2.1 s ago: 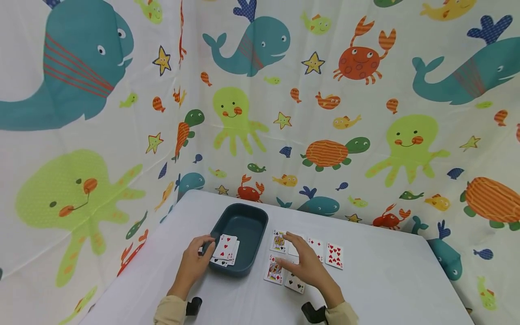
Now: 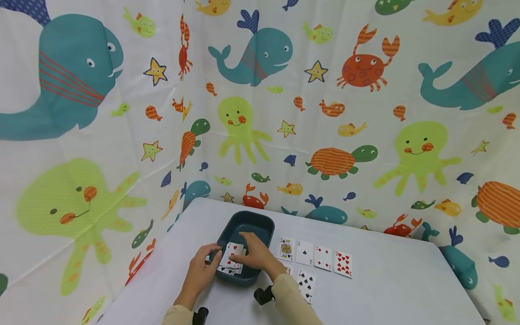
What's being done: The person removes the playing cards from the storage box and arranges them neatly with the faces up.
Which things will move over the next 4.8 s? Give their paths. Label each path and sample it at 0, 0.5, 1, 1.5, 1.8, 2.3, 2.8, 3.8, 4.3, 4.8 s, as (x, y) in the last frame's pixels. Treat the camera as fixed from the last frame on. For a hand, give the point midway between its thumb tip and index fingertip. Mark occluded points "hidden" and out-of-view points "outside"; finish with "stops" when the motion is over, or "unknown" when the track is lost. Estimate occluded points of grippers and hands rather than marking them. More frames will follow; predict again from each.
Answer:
three of hearts playing card: (232, 255) (232, 256) (229, 256) (230, 257) (230, 256) (231, 251) (238, 243) (263, 239) (280, 245) (293, 253)
right hand: (229, 246) (226, 251) (225, 258) (225, 262) (226, 262) (227, 257) (234, 246) (259, 242) (276, 249) (290, 257)

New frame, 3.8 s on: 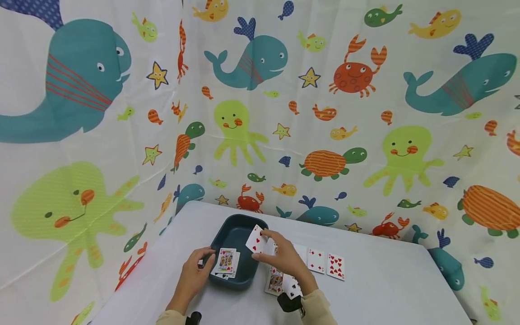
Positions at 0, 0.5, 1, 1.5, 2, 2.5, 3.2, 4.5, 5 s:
three of hearts playing card: (257, 240) (274, 247) (288, 255) (306, 268) (318, 282) (323, 293) (321, 295) (320, 299) (320, 299)
right hand: (253, 244) (270, 250) (284, 259) (299, 271) (312, 285) (317, 298) (316, 303) (312, 269) (302, 262)

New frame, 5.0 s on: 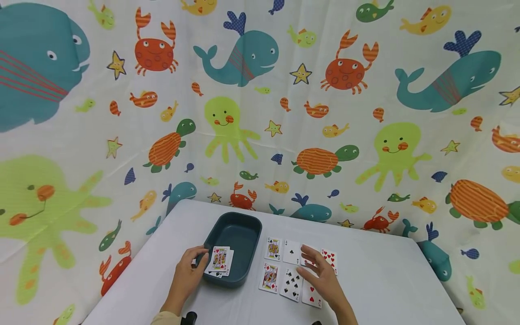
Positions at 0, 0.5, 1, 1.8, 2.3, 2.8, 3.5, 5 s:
jack of hearts playing card: (220, 258) (220, 258) (220, 258) (220, 258) (220, 258) (221, 259) (218, 257) (229, 244)
right hand: (295, 258) (277, 252) (259, 248) (234, 245) (220, 247) (213, 257) (211, 266) (221, 248)

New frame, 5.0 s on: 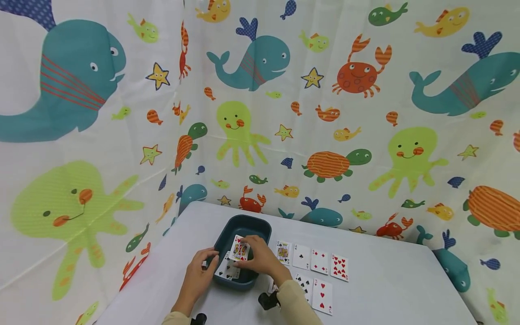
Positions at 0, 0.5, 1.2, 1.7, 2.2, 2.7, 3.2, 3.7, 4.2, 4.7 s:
jack of hearts playing card: (240, 249) (248, 247) (265, 250) (282, 258) (305, 269) (326, 282) (340, 293) (347, 300) stops
right hand: (232, 253) (241, 250) (259, 254) (275, 260) (297, 270) (318, 284) (330, 296) (338, 306) (337, 303) (331, 283)

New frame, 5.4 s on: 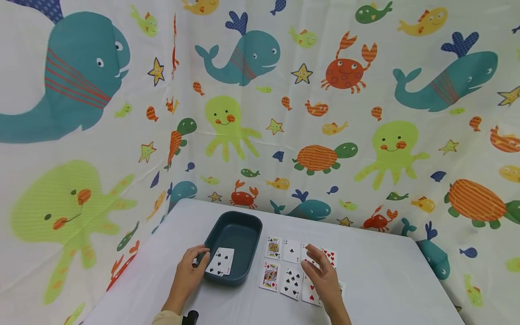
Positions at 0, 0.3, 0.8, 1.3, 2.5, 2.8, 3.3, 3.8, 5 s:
five of spades playing card: (220, 261) (220, 261) (220, 261) (220, 261) (216, 259) (216, 259) (216, 260) (219, 255) (236, 242)
right hand: (300, 253) (280, 247) (258, 242) (233, 239) (213, 262) (213, 264) (213, 263) (214, 259) (230, 245)

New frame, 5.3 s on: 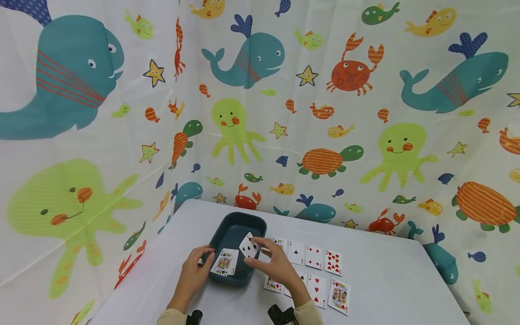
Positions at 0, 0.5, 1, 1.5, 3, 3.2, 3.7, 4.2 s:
five of spades playing card: (249, 246) (260, 260) (270, 289) (273, 307) (277, 320) stops
right hand: (244, 250) (256, 264) (266, 289) (266, 313) (270, 313) (272, 298) (275, 271) (267, 252)

